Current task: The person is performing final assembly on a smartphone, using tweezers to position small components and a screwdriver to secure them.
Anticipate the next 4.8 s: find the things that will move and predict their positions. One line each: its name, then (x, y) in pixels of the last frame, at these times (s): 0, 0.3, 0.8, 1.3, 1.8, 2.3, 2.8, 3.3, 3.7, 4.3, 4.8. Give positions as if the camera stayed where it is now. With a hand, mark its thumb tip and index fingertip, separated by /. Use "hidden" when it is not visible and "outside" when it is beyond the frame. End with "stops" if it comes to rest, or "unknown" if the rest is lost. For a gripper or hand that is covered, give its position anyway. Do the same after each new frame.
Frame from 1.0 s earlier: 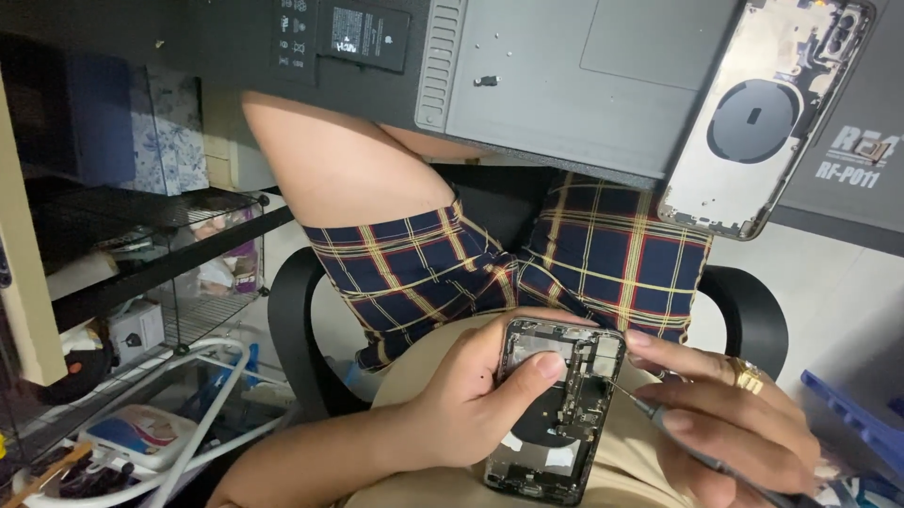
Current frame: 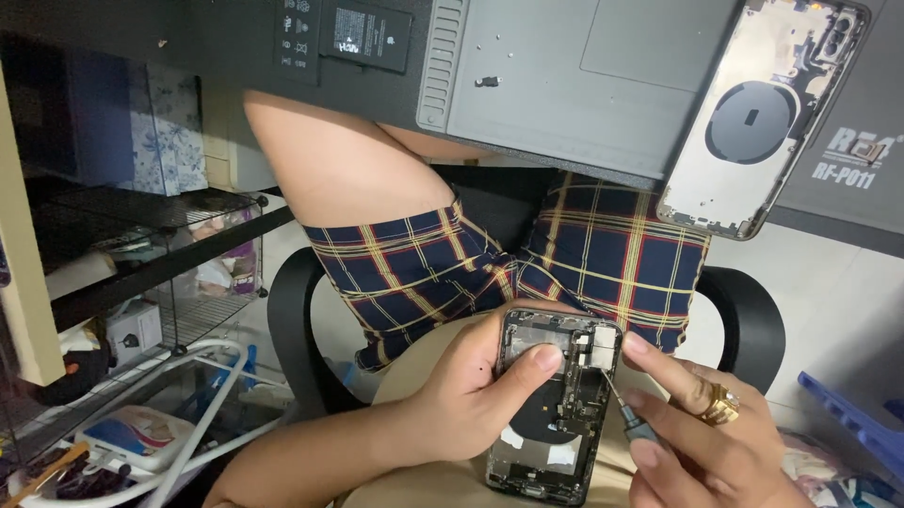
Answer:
opened smartphone with exposed circuitry: (554, 406) (556, 409) (569, 407) (575, 398) (569, 394) (568, 396) (567, 395) (567, 392) (580, 394) (591, 412) (593, 424)
gray precision screwdriver: (640, 429) (654, 437) (686, 428) (701, 396) (700, 399) (684, 423) (661, 411) (727, 363) (818, 309) (857, 349) (902, 393)
dual-lens camera module: (603, 347) (607, 351) hidden hidden hidden hidden hidden (669, 377) (740, 370) (769, 391) (730, 406)
left hand: (552, 347)/(577, 316) (555, 350)/(580, 322) (581, 362)/(621, 323) (598, 356)/(629, 324) (598, 354)/(585, 364) (604, 349)/(561, 364) (608, 348)/(555, 355) (610, 348)/(562, 360) (610, 354)/(568, 369) (601, 361)/(638, 341) (585, 375)/(681, 351)
right hand: (647, 441)/(632, 394) (658, 433)/(649, 404) (706, 375)/(618, 352) (687, 361)/(641, 364) (696, 384)/(616, 360) (681, 392)/(609, 376) (675, 394)/(626, 378) (687, 369)/(676, 382) (766, 357)/(771, 366) (819, 391)/(817, 393) (761, 414)/(766, 415)

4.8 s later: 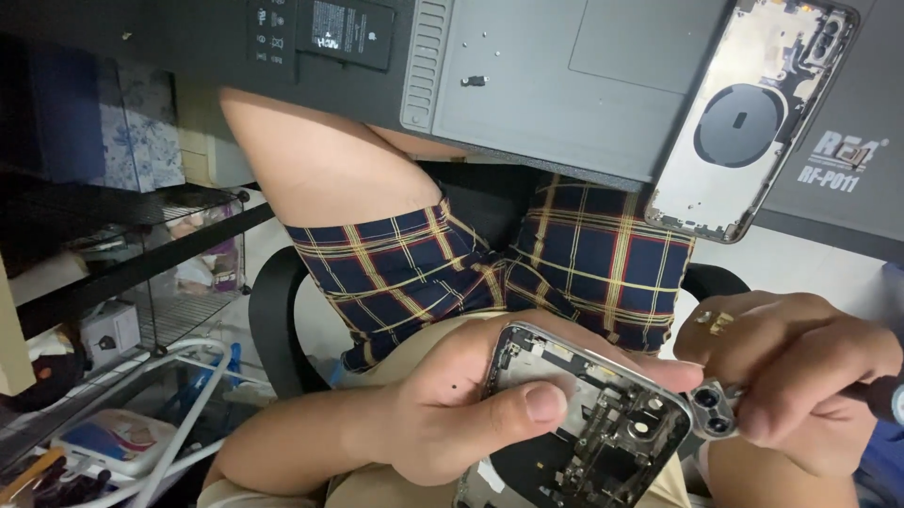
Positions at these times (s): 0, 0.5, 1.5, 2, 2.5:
opened smartphone with exposed circuitry: (576, 437) (566, 432) (529, 401) (515, 293) (440, 261)
gray precision screwdriver: (879, 398) (878, 414) (790, 300) outside hidden
dual-lens camera module: (712, 409) (695, 408) (656, 291) outside hidden
left hand: (568, 388)/(665, 360) (562, 382)/(654, 362) (517, 331)/(586, 284) (499, 239)/(557, 206) (423, 207)/(469, 173)
right hand: (742, 417)/(746, 418) (725, 427)/(729, 420) (672, 314)/(687, 285) outside unknown

